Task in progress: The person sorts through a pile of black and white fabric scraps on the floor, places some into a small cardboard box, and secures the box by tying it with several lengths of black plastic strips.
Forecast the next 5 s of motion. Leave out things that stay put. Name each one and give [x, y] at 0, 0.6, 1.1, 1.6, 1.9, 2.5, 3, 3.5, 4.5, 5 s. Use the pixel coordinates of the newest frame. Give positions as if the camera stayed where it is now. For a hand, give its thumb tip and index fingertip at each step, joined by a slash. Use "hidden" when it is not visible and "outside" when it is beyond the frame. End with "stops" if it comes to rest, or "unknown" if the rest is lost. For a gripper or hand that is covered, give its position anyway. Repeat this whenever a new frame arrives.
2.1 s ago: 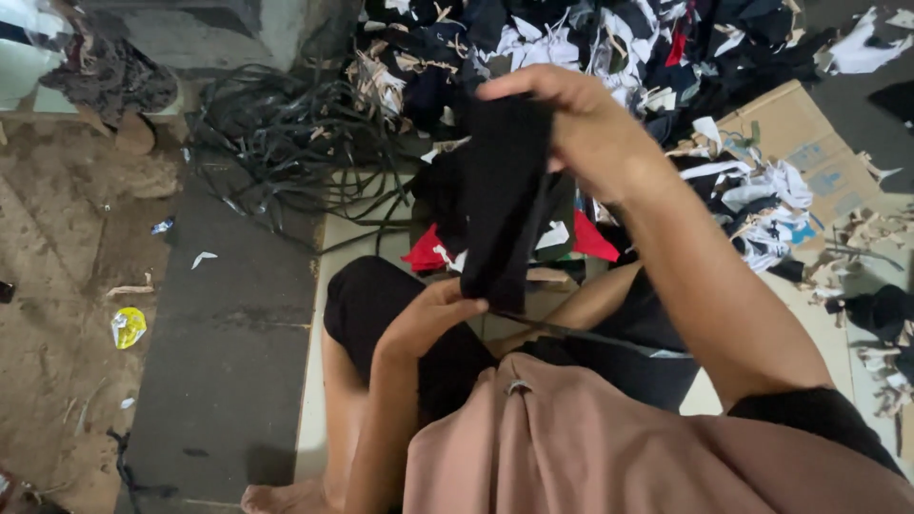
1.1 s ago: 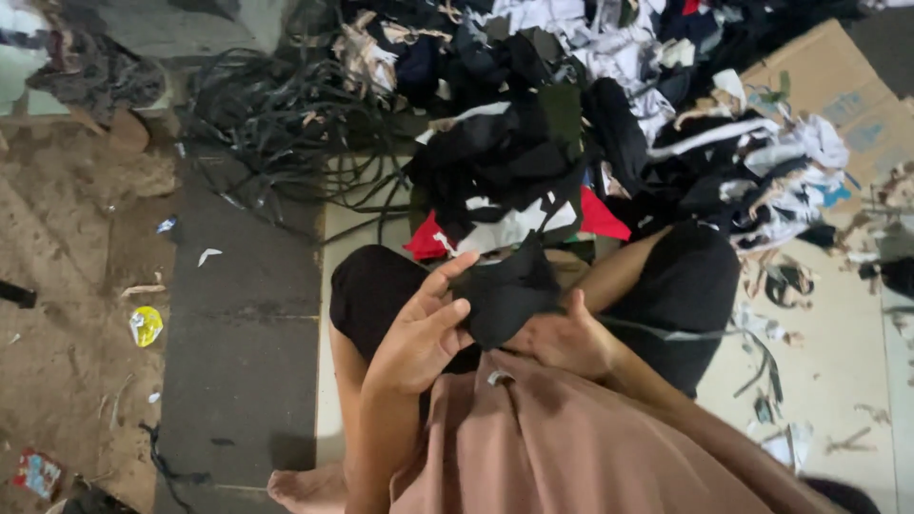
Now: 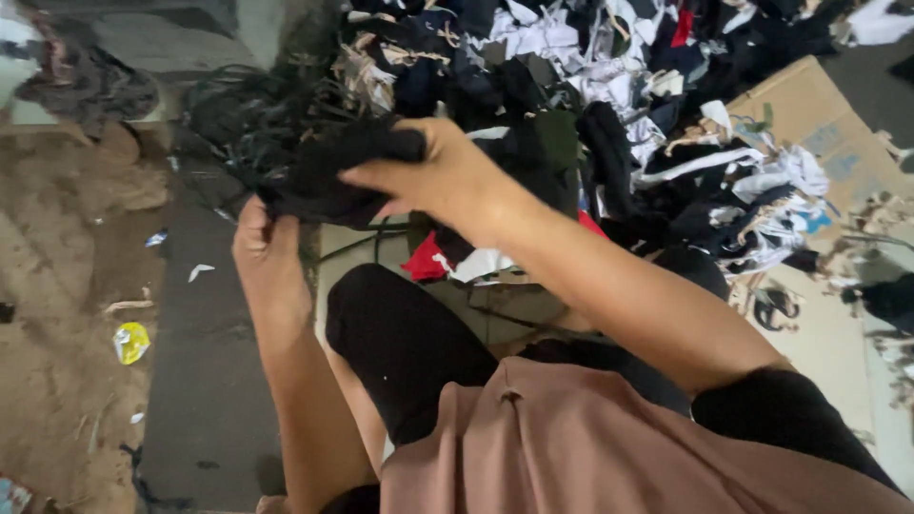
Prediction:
black fabric piece: [337, 174] [490, 159] [480, 168] [489, 152] [489, 144] [500, 173] stops
left hand: [299, 212]/[299, 183] [430, 178]/[428, 152] [446, 165]/[416, 135] [474, 196]/[455, 165] [476, 193]/[457, 162] [470, 214]/[442, 188] [465, 188]/[440, 157] [459, 197]/[437, 175] [472, 200]/[445, 180] [475, 206]/[448, 180]
right hand: [343, 171]/[352, 161] [552, 131]/[562, 140] [510, 191]/[511, 166] [480, 195]/[476, 170] [481, 195]/[479, 169] [462, 192]/[449, 159] [461, 175]/[466, 138] [487, 189]/[475, 160] [610, 258]/[615, 252] [523, 232]/[534, 191]

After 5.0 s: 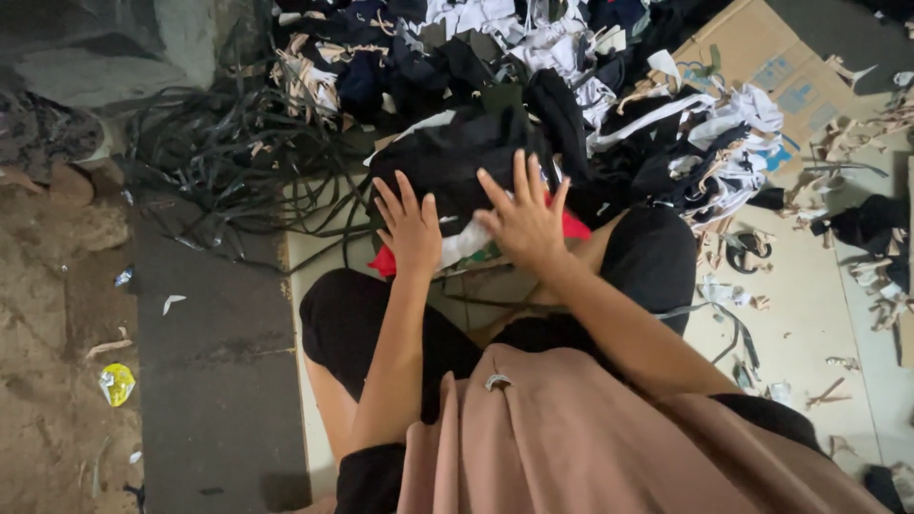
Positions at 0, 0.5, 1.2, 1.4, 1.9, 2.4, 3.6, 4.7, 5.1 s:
large black fabric piece: [560, 121] [560, 121] [560, 121] [560, 121] [605, 134] [644, 166] [388, 146] [464, 191] [453, 184]
left hand: [429, 196]/[399, 174] [430, 195]/[401, 171] [437, 199]/[403, 167] [467, 185]/[434, 143] [594, 148]/[576, 135] [640, 179]/[638, 139] [328, 213]/[330, 173] [467, 239]/[440, 208] [466, 222]/[438, 191]
right hand: [479, 215]/[483, 172] [549, 208]/[563, 188] [582, 164]/[586, 156] [565, 157]/[592, 132] [596, 171]/[619, 161] [711, 116]/[650, 123] [375, 52]/[395, 70] [584, 187]/[580, 162] [459, 202]/[461, 161]

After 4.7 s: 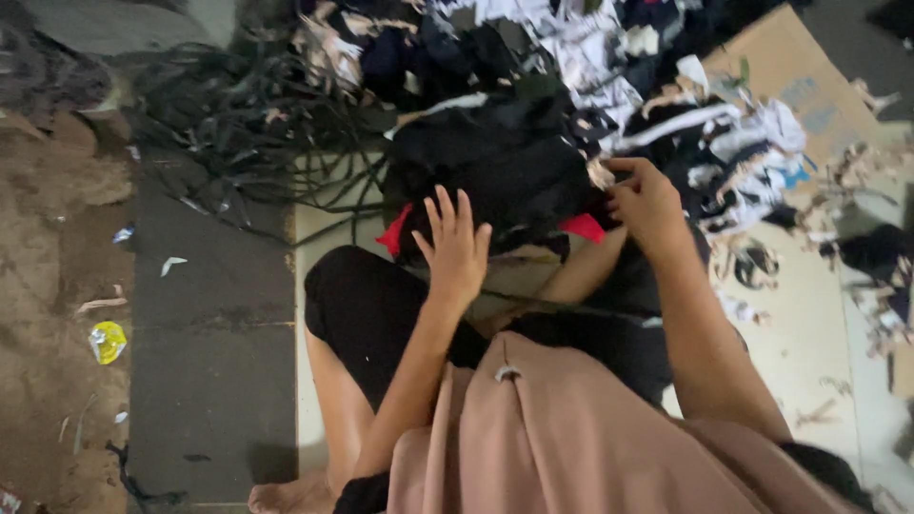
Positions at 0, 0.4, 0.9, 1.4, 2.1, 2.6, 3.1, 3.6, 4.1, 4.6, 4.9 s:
large black fabric piece: [493, 178] [483, 170] [493, 182] [516, 180] [516, 180] [516, 180] [516, 180] [516, 180] [516, 180] hidden hidden
cardboard sheet with blue cloud logo: [788, 79] [788, 79] [788, 79] [788, 79] [788, 79] [788, 79] [778, 74] [773, 99] outside [583, 127] [509, 181]
left hand: [490, 227]/[465, 193] [490, 210]/[465, 176] [492, 221]/[473, 184] [528, 210]/[502, 170] [528, 203]/[507, 162] [690, 198]/[712, 151] [665, 198]/[675, 152] [666, 181]/[654, 143] [695, 186]/[683, 147] [446, 139]/[450, 115] [423, 206]/[399, 181]
right hand: [612, 188]/[611, 162] [486, 189]/[493, 147] [491, 196]/[498, 157] [735, 126]/[776, 118] [700, 152]/[720, 138] [701, 194]/[727, 152] [681, 189]/[709, 151] [745, 177]/[804, 154] outside [642, 178]/[645, 189] [566, 203]/[581, 193]

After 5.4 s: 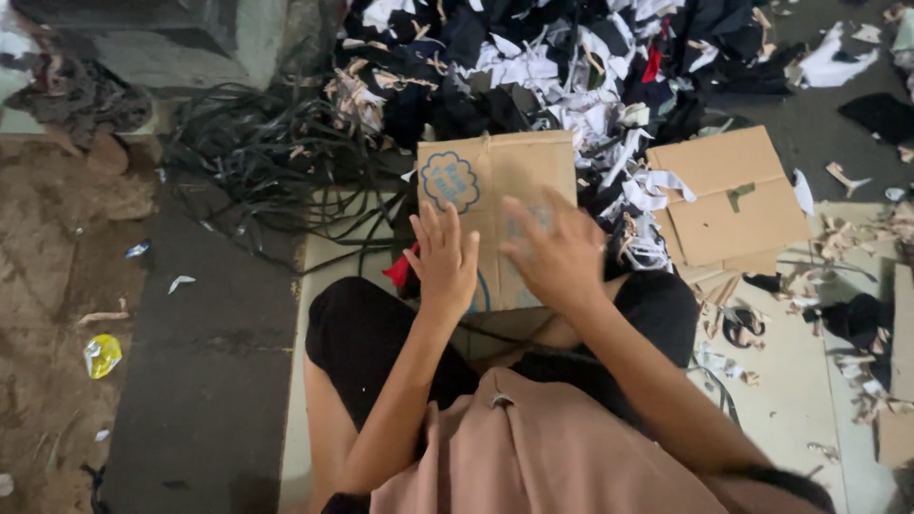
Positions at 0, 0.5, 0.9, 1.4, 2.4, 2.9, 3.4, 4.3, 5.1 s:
cardboard sheet with blue cloud logo: [498, 220] [501, 188] [534, 147] [556, 160] [540, 122] [524, 105] [528, 74] [540, 148] [521, 197]
heap of mixed fabric scraps: [543, 74] [543, 74] [547, 95] [577, 109] [552, 84] [548, 72] [551, 65] [584, 100] [584, 100]
left hand: [471, 234]/[448, 203] [479, 230]/[459, 200] [475, 224]/[454, 196] [470, 226]/[451, 196] [473, 234]/[453, 205] [475, 231]/[454, 204] [478, 225]/[459, 194] [477, 222]/[458, 190] [482, 212]/[459, 186]
right hand: [505, 246]/[513, 201] [473, 207]/[472, 186] [567, 191]/[571, 170] [610, 214]/[606, 183] [538, 111]/[530, 108] [487, 137]/[471, 126] [527, 181]/[511, 138] unknown

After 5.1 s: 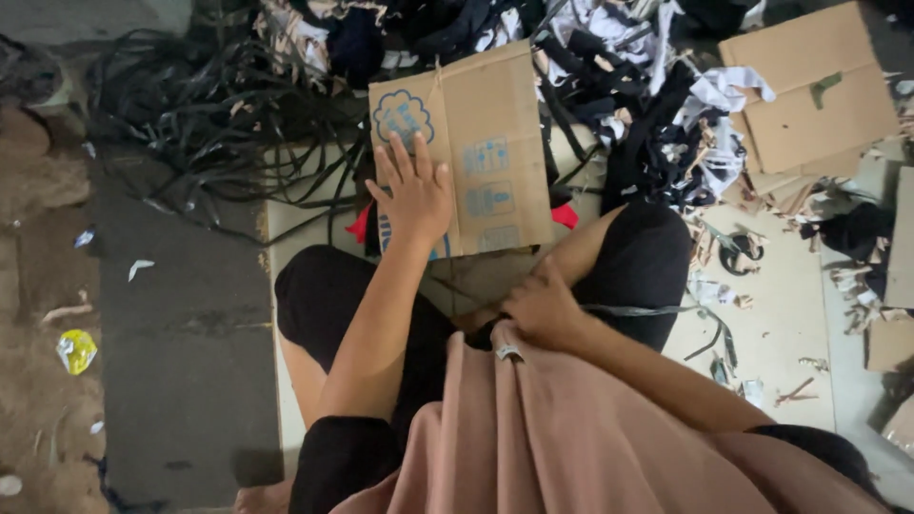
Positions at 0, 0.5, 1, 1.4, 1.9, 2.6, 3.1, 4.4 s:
cardboard sheet with blue cloud logo: [461, 153] [459, 156] [466, 172] [463, 170] [458, 165] [460, 166] [466, 161] [462, 181]
black plastic strip: [600, 310] [600, 310] [543, 45] [476, 47] [449, 106] [456, 148] [463, 147] [489, 147]
left hand: [444, 161]/[417, 133] [447, 169]/[419, 132] [448, 181]/[438, 139] [451, 175]/[441, 134] [449, 157]/[437, 115] [459, 140]/[465, 119] [469, 139]/[473, 113] [455, 155]/[453, 123]
right hand: [513, 320]/[518, 305] [525, 165]/[525, 191] [529, 67]/[525, 83] [460, 27]/[469, 36] [451, 139]/[454, 122] [488, 262]/[486, 243] [480, 316]/[501, 306] [482, 112]/[494, 103]

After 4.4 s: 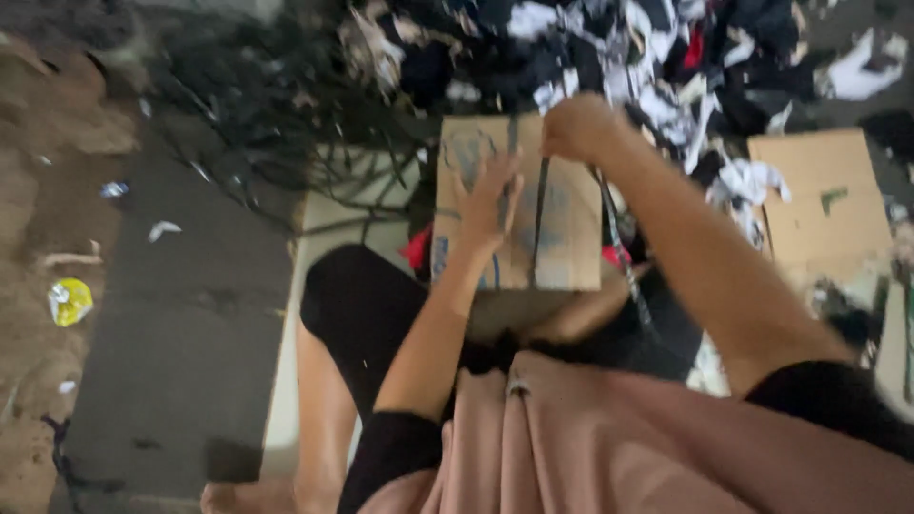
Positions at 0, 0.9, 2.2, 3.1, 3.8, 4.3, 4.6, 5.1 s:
black plastic strip: [543, 178] [517, 156] [505, 155] [525, 175] [525, 181] [517, 182] stops
left hand: [519, 178]/[519, 150] [513, 207]/[526, 161] [510, 171]/[509, 164] [533, 164]/[522, 163] [539, 167]/[520, 162] [531, 168]/[518, 167] stops
right hand: [545, 145]/[555, 141] [530, 70]/[529, 57] [494, 137]/[503, 133] [522, 222]/[523, 220] [529, 197]/[526, 186] [533, 201]/[540, 194] [528, 203]/[532, 194] [523, 205]/[533, 206]

